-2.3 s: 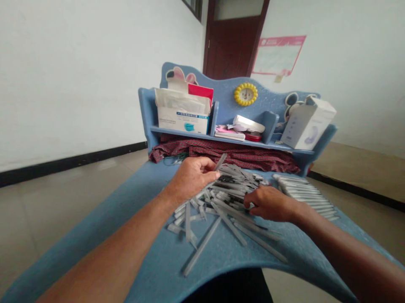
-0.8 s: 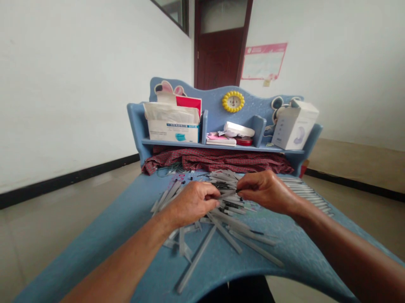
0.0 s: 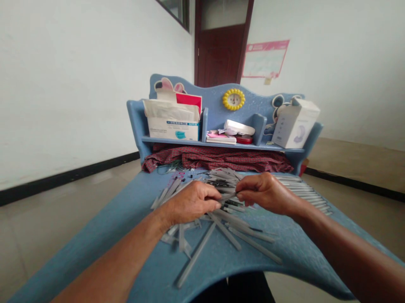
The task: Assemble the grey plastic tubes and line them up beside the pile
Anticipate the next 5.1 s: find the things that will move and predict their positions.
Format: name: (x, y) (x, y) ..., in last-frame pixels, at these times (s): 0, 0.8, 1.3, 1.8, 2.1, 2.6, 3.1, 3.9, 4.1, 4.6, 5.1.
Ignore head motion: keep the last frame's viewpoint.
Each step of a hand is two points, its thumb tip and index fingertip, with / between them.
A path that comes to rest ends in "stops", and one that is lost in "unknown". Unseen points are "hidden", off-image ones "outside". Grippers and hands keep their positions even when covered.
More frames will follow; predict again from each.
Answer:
grey plastic pen tube: (222, 199) (221, 197) (221, 196) (221, 198) (221, 199) (218, 196) (200, 173) (192, 173) (189, 172) (193, 171) (193, 171)
translucent pen cap: hidden hidden hidden hidden hidden hidden hidden hidden (203, 205) (222, 191) (221, 189)
left hand: (219, 207)/(224, 211) (219, 204)/(224, 207) (219, 204)/(222, 207) (219, 206)/(222, 208) (219, 207)/(220, 208) (215, 203)/(215, 204) (205, 179)/(201, 183) (199, 171)/(195, 175) (197, 167)/(193, 171) stops
right hand: (240, 196)/(237, 199) (235, 190)/(242, 200) (233, 192)/(240, 199) (232, 194)/(243, 203) (233, 196)/(243, 203) (227, 190)/(241, 202) (211, 216)/(218, 221) (191, 228)/(189, 222) (206, 211)/(202, 209) (220, 196)/(225, 189) (219, 192)/(225, 188)

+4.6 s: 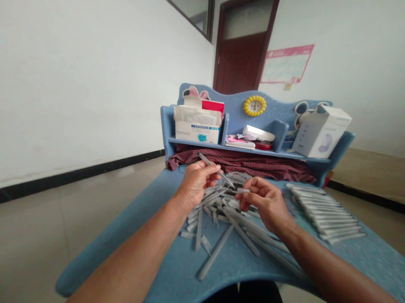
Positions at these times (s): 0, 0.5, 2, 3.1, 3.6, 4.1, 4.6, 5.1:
grey plastic pen tube: (216, 170) (217, 170) (232, 182) (244, 195) (305, 182) (304, 184) hidden hidden
grey plastic pen tube: hidden hidden hidden hidden hidden (245, 230) (245, 230) (238, 225)
translucent pen cap: (244, 191) (243, 189) (251, 198) hidden hidden hidden hidden hidden
left hand: (221, 167)/(217, 167) (222, 168)/(217, 167) (238, 179)/(233, 180) (243, 179)/(239, 197) (248, 193)/(239, 204) (247, 198)/(237, 207) (236, 214)/(231, 218) (228, 229)/(225, 229)
right hand: (242, 196)/(246, 190) (242, 192)/(247, 189) (246, 198)/(246, 198) (256, 191)/(254, 192) (312, 179)/(307, 181) (317, 183)/(311, 186) (284, 198)/(286, 201) (249, 239)/(257, 242)

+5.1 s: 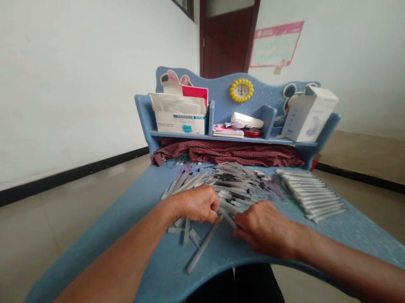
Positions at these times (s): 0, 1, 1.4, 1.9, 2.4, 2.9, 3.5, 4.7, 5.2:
grey plastic pen tube: (227, 217) (226, 193) (224, 186) (221, 181) (216, 180) (217, 182) (222, 174) (223, 183) (224, 186)
right hand: (236, 230)/(245, 231) (238, 195)/(244, 203) (236, 183)/(248, 192) (257, 196)/(256, 198) (269, 187)/(271, 193) (270, 187)/(271, 192) (247, 185)/(249, 189) (246, 178)/(248, 178) (244, 183)/(245, 183)

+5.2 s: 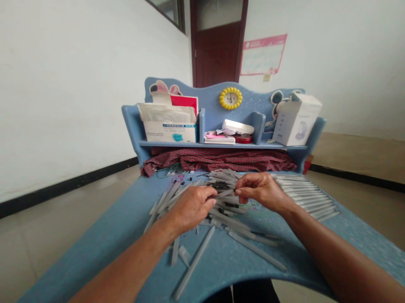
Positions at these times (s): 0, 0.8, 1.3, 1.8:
right hand: (236, 193)/(237, 193) (235, 197)/(234, 196) (233, 198)/(240, 206) (234, 193)/(242, 204)

